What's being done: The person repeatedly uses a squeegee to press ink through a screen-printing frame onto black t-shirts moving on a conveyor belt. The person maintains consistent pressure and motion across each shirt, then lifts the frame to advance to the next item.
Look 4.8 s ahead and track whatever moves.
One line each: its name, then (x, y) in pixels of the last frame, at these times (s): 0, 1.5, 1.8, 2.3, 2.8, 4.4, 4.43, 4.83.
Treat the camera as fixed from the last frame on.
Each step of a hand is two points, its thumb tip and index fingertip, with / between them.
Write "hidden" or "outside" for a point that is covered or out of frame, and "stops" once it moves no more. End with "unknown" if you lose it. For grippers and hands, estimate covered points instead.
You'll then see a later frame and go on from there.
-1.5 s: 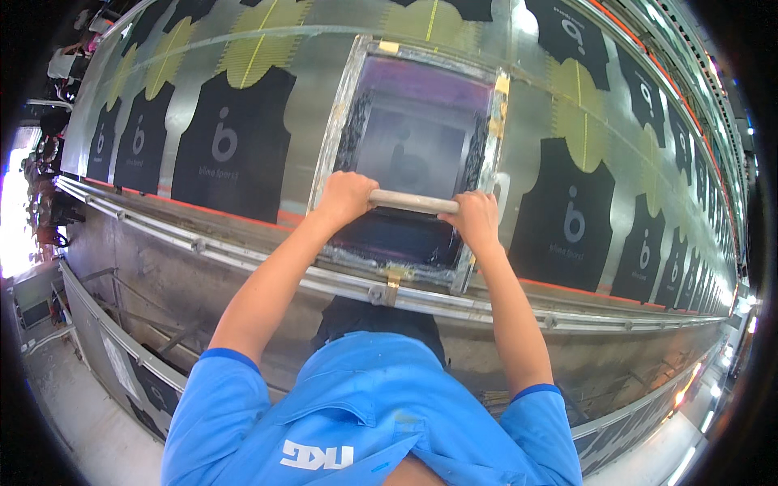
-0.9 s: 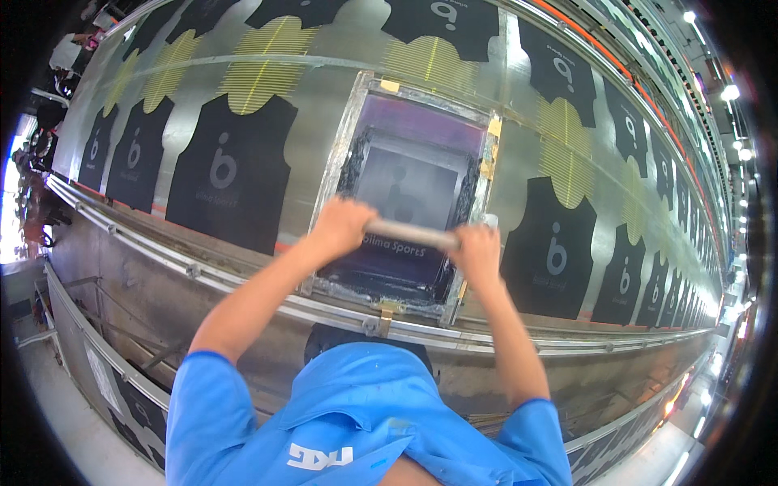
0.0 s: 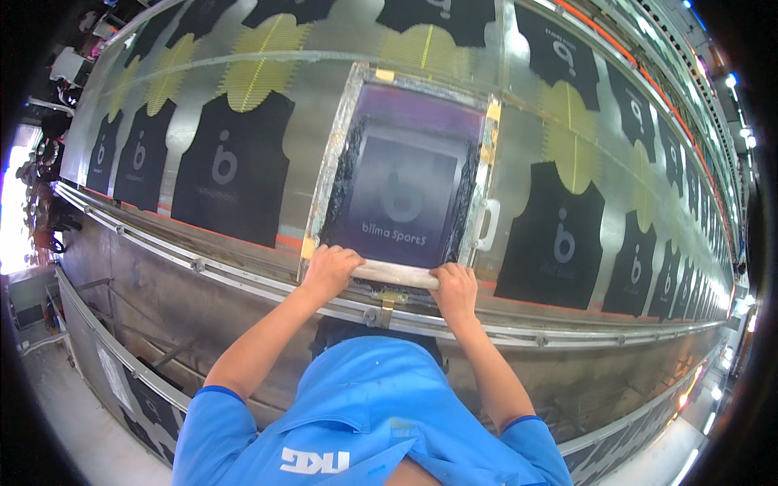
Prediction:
wooden-handled squeegee: (391, 273) (411, 248) (400, 236) (435, 130) (407, 273) (254, 109) (258, 106) (250, 132)
metal screen-printing frame: (404, 185) (404, 185) (404, 185) (410, 184) (404, 188) (234, 153) stops
left hand: (349, 270)/(361, 261) (400, 260)/(381, 239) (395, 237)/(381, 221) (402, 139)/(409, 121) (370, 274)/(388, 257) (231, 122)/(240, 109) (233, 120)/(242, 107) (226, 143)/(232, 129)
right hand: (434, 282)/(435, 271) (431, 264)/(446, 247) (435, 234)/(442, 220) (496, 202)/(495, 199) (504, 186)/(503, 181) (282, 117)/(294, 100) (281, 111)/(294, 94) (270, 145)/(288, 131)

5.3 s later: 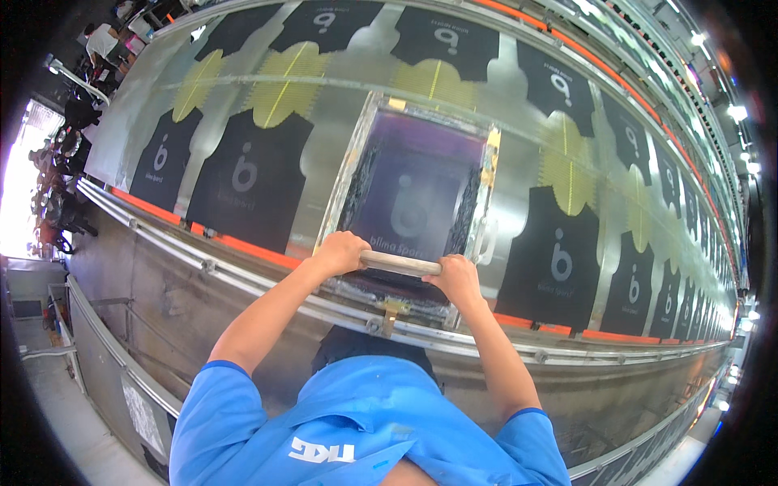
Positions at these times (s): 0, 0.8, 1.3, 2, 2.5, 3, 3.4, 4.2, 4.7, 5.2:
wooden-handled squeegee: (396, 264) (424, 181) (406, 261) (439, 164) (410, 272) (428, 159) (435, 158) (363, 281) (241, 233) (253, 198)
metal screen-printing frame: (411, 204) (411, 204) (411, 204) (411, 204) (411, 204) (411, 204) (411, 202) (359, 202) (250, 162) (257, 162)
left hand: (363, 267)/(367, 255) (391, 186)/(394, 172) (368, 261)/(372, 252) (403, 172)/(406, 159) (369, 271)/(373, 265) (392, 168)/(398, 152) (406, 162)/(417, 149) (334, 282)/(340, 266) (223, 237)/(219, 224) (231, 202)/(235, 195)
right hand: (426, 281)/(439, 268) (450, 201)/(467, 191) (433, 276)/(448, 267) (457, 185)/(476, 172) (435, 288)/(448, 276) (502, 199)/(515, 190) (492, 226)/(492, 222) (479, 193)/(475, 190) (334, 170)/(335, 169) (336, 176)/(346, 172)

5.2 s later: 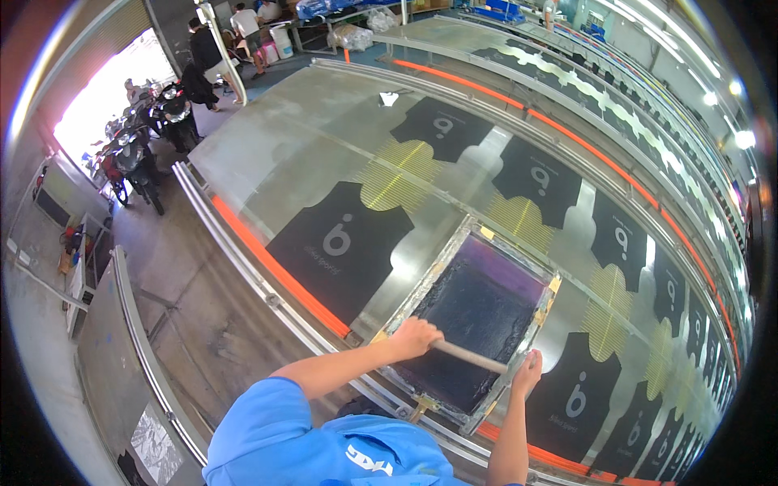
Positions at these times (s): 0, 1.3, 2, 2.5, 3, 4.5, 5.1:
wooden-handled squeegee: (462, 354) (443, 369) (501, 284) (443, 374) (506, 281) (477, 325) (492, 313)
left hand: (431, 346)/(438, 340) (411, 361)/(416, 352) (472, 283)/(477, 270) (412, 361)/(418, 357) (476, 278)/(480, 267) (456, 326)/(447, 308) (468, 307)/(477, 298)
right hand: (530, 353)/(534, 348) (465, 388)/(478, 382) (518, 306)/(535, 303) (466, 391)/(476, 387) (524, 303)/(540, 299) (508, 343)/(517, 333) (537, 346)/(535, 345)

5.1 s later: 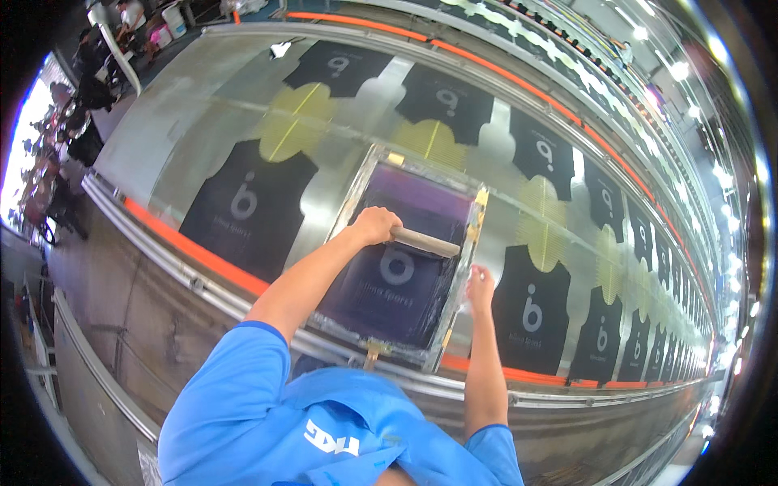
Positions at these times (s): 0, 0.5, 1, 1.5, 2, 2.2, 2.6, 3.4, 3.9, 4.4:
wooden-handled squeegee: (418, 241) (376, 333) (242, 265) (256, 202) (293, 152) (272, 186) (236, 248) (278, 184) (239, 249) (299, 151)
metal screen-printing frame: (399, 253) (388, 255) (271, 204) (268, 209) (261, 202) stops
left hand: (391, 239)/(398, 228) (344, 332)/(353, 320) (218, 262)/(221, 254) (232, 201)/(237, 195) (265, 157)/(274, 145) (247, 189)/(253, 178) (216, 246)/(218, 239) (251, 186)/(255, 178) (219, 242)/(222, 239) (271, 156)/(276, 145)
right hand: (475, 267)/(473, 266) (479, 256)/(478, 251) (336, 219)/(337, 216) (321, 225)/(328, 222) (311, 165)/(326, 150) (290, 200)/(306, 192) (256, 262)/(263, 254) (292, 200)/(310, 194) (260, 260)/(267, 252) (312, 166)/(332, 154)

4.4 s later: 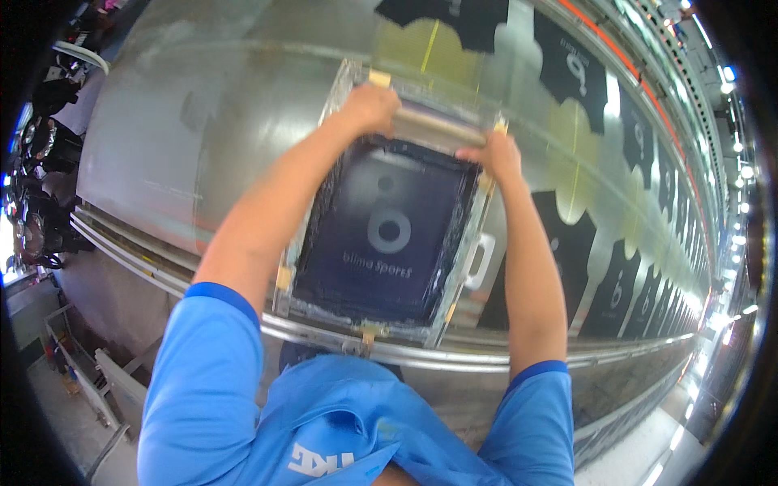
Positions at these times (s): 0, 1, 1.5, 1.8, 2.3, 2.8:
wooden-handled squeegee: (433, 128) (376, 273) (400, 216) (418, 158) (410, 213) (358, 331)
metal screen-printing frame: (391, 209) (391, 209) (391, 209) (387, 201) (402, 202) (384, 225)
left hand: (387, 134)/(389, 114) (360, 282)/(336, 262) (378, 226)/(359, 203) (391, 168)/(384, 148) (367, 210)/(390, 203) (310, 332)/(339, 318)
right hand: (460, 154)/(479, 134) (399, 292)/(421, 274) (462, 235)/(471, 219) (479, 234)/(487, 228) (492, 224)/(495, 213) (500, 212)/(499, 194)

